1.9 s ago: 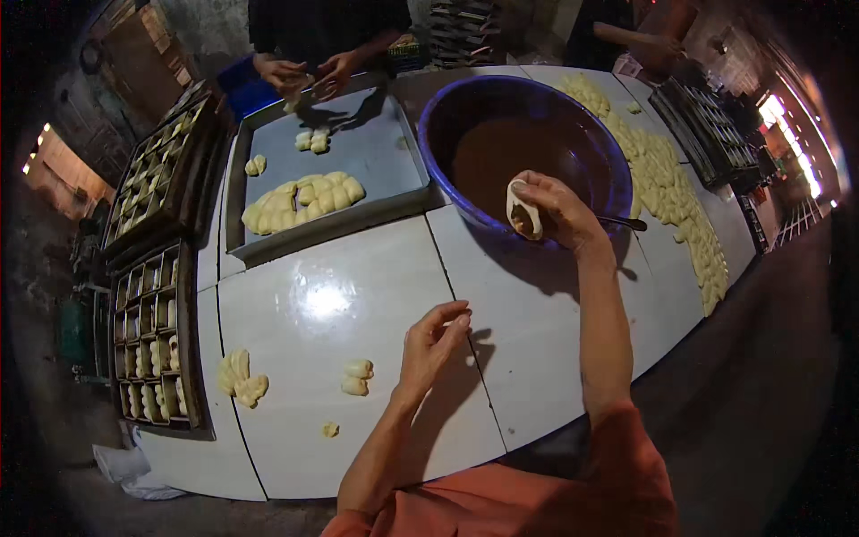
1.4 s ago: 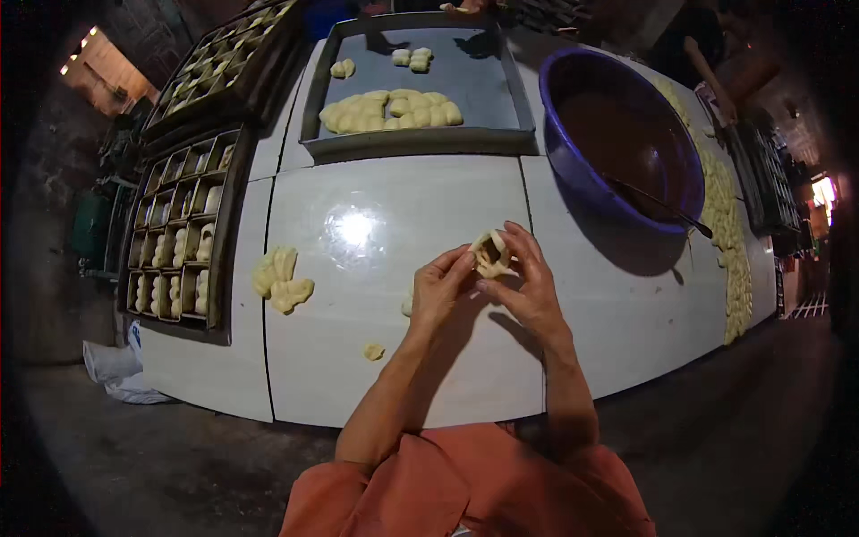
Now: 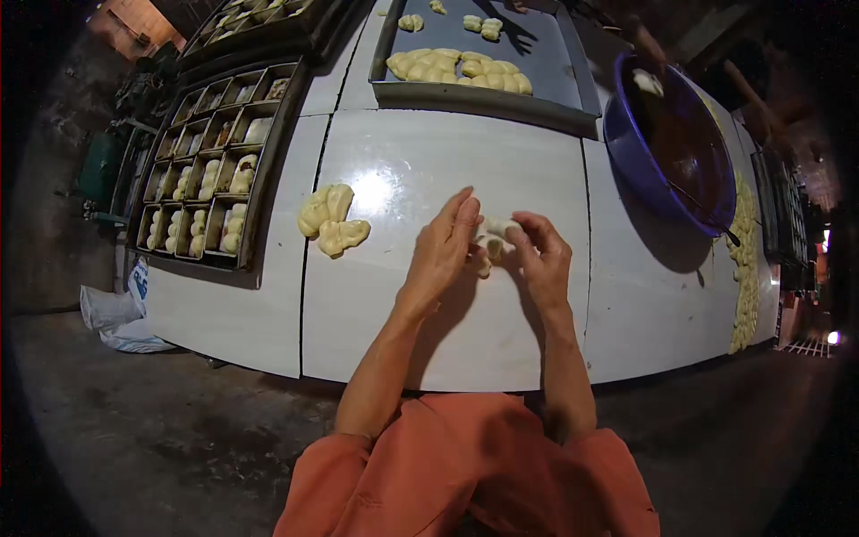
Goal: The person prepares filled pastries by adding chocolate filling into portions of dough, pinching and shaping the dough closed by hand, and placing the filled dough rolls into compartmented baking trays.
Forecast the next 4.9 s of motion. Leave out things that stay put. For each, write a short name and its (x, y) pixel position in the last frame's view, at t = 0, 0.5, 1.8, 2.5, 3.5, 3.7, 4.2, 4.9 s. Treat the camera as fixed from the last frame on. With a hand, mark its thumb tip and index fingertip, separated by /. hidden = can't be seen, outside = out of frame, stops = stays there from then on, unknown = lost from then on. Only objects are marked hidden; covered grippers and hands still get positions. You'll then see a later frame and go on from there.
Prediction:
filled dough roll: (342, 236) (342, 236) (417, 276) (428, 275) (507, 252) (564, 252) (686, 180) (631, 213)
left hand: (477, 203)/(470, 196) (459, 257)/(443, 226) (418, 282)/(422, 251) (419, 286)/(428, 251) (487, 240)/(493, 237) (563, 259)/(555, 211) (596, 241)/(588, 211) (613, 210)/(617, 213)
right hand: (515, 226)/(513, 212) (492, 228)/(496, 216) (421, 275)/(423, 256) (421, 275)/(422, 270) (513, 252)/(510, 242) (561, 258)/(564, 243) (690, 171)/(685, 171) (652, 192)/(643, 187)

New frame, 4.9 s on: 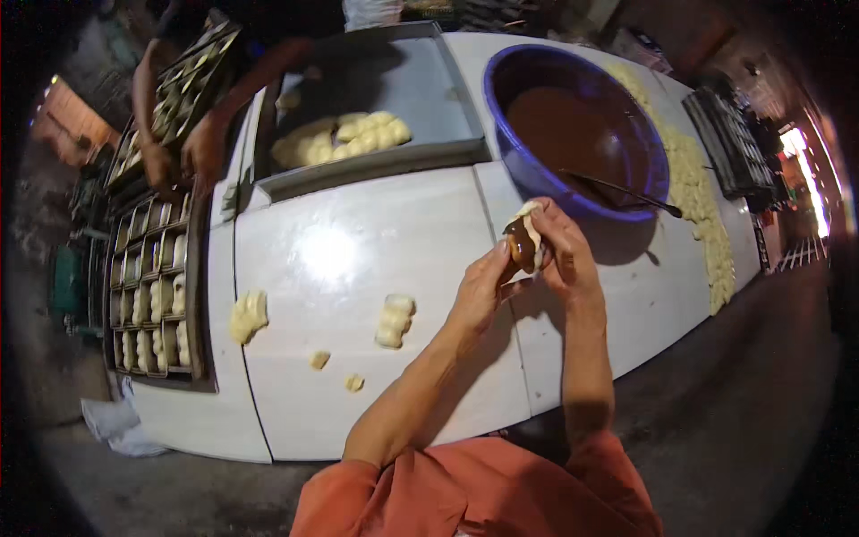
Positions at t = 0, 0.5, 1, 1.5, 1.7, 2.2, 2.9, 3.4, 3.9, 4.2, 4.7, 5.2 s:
filled dough roll: (523, 239) (440, 278) (442, 303) (434, 326) (428, 340) stops
filled dough roll: hidden hidden hidden hidden hidden (259, 306) (282, 309) (362, 318) (481, 310) (574, 202) (578, 176) (453, 261)
left hand: (503, 242)/(517, 238) (437, 275)/(439, 266) (439, 288)/(446, 279) (434, 311)/(439, 307) (408, 314)/(406, 300) (242, 314)/(227, 299) (277, 320)/(266, 299) (356, 325)/(346, 300) (493, 311)/(469, 246) (527, 300)/(507, 254) (494, 286)/(495, 272) (426, 257)/(446, 255)
right hand: (543, 207)/(533, 204) (451, 288)/(449, 273) (445, 298)/(449, 291) (438, 316)/(446, 307) (436, 342)/(439, 328) (285, 318)/(290, 287) (281, 316)/(286, 300) (370, 314)/(368, 297) (490, 296)/(487, 279) (591, 190)/(582, 178) (571, 156)/(566, 159) (478, 233)/(457, 228)

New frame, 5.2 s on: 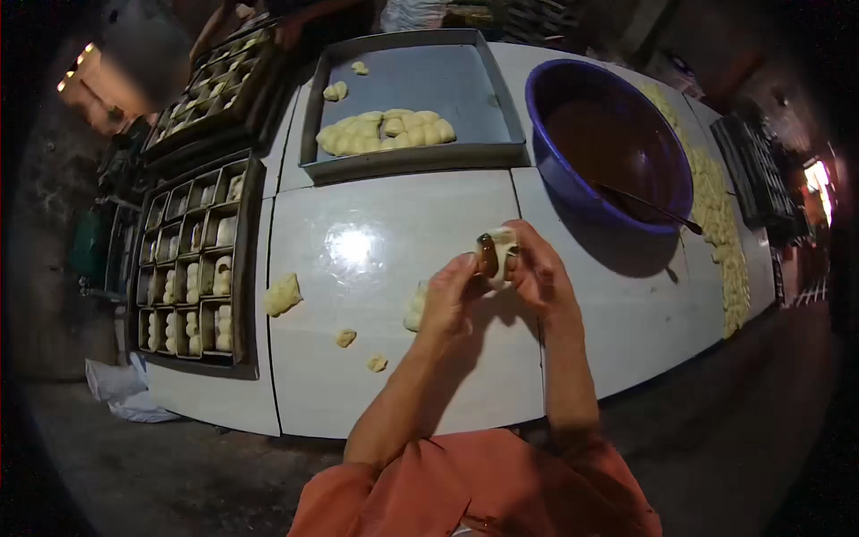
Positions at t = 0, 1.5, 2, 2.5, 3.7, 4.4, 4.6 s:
filled dough roll: (497, 258) (466, 306) (466, 308) (466, 308) (466, 308) hidden hidden
filled dough roll: (282, 294) (282, 294) (292, 288) (313, 334) (347, 338) (423, 302) (451, 296)
left hand: (472, 251)/(489, 252) (455, 291)/(454, 282) (302, 297)/(283, 274) (327, 343)/(310, 325) (343, 350)/(317, 310) (417, 305)/(420, 289) (442, 294)/(426, 248)
right hand: (523, 235)/(503, 228) (471, 312)/(472, 294) (387, 301)/(388, 292) (323, 326)/(322, 319) (358, 331)/(358, 322) (429, 299)/(432, 288) (461, 297)/(469, 271)

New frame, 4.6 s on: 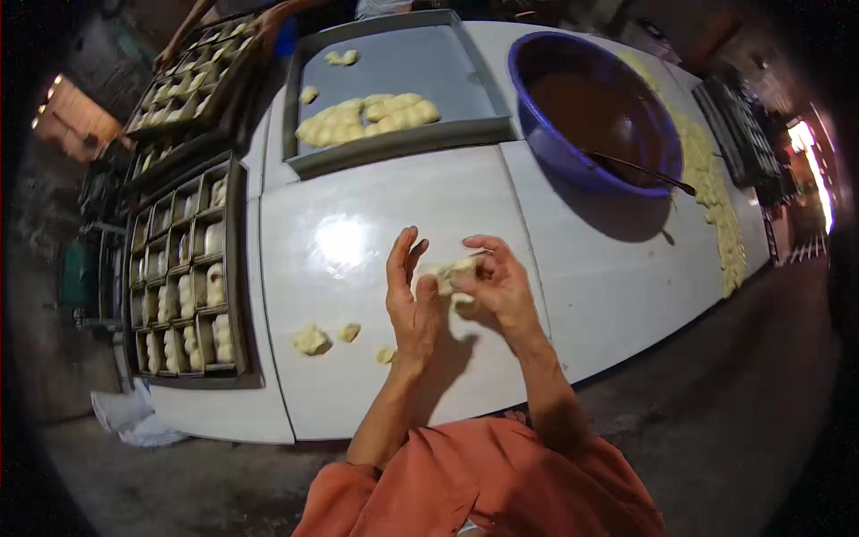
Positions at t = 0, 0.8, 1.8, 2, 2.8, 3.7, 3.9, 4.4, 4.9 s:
filled dough roll: (431, 275) (431, 275) hidden hidden hidden hidden (432, 287) (159, 309) (161, 297)
pair of filled dough rolls: (424, 298) (424, 298) hidden hidden hidden hidden (428, 304) (160, 334) (160, 312)
filled dough roll: hidden hidden hidden hidden hidden (466, 302) (456, 311) (229, 323) (144, 273)
filled dough roll: hidden hidden hidden hidden hidden (464, 291) (456, 300) (230, 310) (145, 265)
filled dough roll: (450, 275) (583, 162) (464, 253) (466, 270) (466, 271) (460, 283) (456, 293) (220, 303) (136, 264)
left hand: (440, 274)/(417, 229) (516, 251)/(510, 236) (468, 249)/(463, 238) (464, 242)/(460, 233) (462, 253)/(469, 254) (442, 286)/(444, 273) (428, 304)/(430, 283) (173, 345)/(165, 298) (168, 314)/(164, 289)
right hand: (459, 276)/(464, 248) (577, 163)/(578, 166) (480, 255)/(474, 240) (473, 260)/(467, 249) (470, 256)/(475, 246) (465, 303)/(468, 273) (464, 309)/(461, 284) (246, 319)/(244, 283) (147, 269)/(148, 251)

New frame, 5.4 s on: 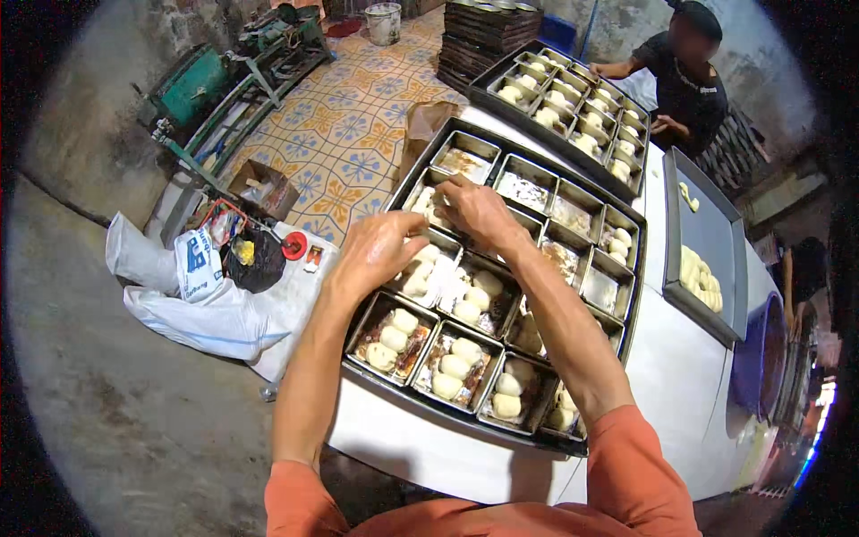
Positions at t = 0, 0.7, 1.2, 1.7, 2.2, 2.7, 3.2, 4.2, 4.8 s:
filled dough roll: (429, 200) (447, 204) stops
filled dough roll: (436, 192) (455, 194) stops
dough portion: hidden hidden (625, 435) (665, 435) (664, 435) (660, 444) (658, 449) (647, 470) (679, 473)
left hand: (427, 246)/(426, 226) (434, 249)/(427, 226) (589, 448)/(590, 426) (650, 445)/(644, 425) (654, 439)/(648, 408) (649, 443)/(645, 434) (648, 449)/(645, 431) (637, 470)/(633, 461) (642, 455)/(644, 441)
right hand: (444, 210)/(441, 189) (578, 260)/(579, 245) (620, 438)/(628, 416) (670, 424)/(660, 409) (655, 438)/(656, 418) (656, 446)/(661, 409) (663, 441)/(657, 429) (645, 470)/(643, 463) (671, 473)/(667, 461)

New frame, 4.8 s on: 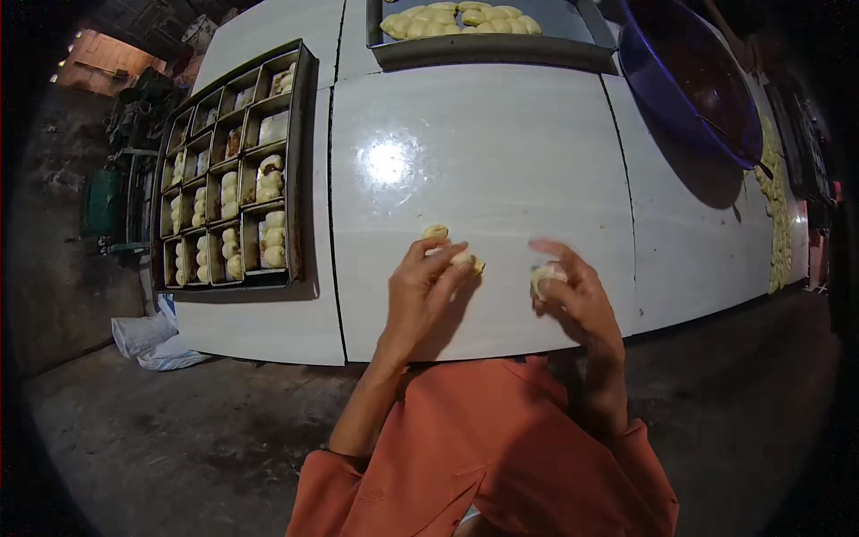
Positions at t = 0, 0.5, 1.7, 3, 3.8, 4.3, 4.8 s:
dough portion: (548, 281) (530, 237) (666, 117) (532, 188) (521, 207) (527, 216) (527, 216)
small dough scrap: (434, 234) (434, 234) (434, 234) (434, 234) (434, 234) (434, 234) (454, 253)
left hand: (461, 265)/(458, 244) (525, 275)/(500, 217) (592, 172)/(581, 155) (524, 151)/(523, 148) (530, 194)/(529, 187) (437, 245)/(412, 210) (455, 260)/(450, 237)
right hand: (539, 283)/(527, 264) (546, 229)/(531, 210) (669, 112)/(669, 115) (532, 171)/(526, 161) (526, 182)/(535, 181) (526, 233)/(539, 201) (481, 238)/(460, 238)

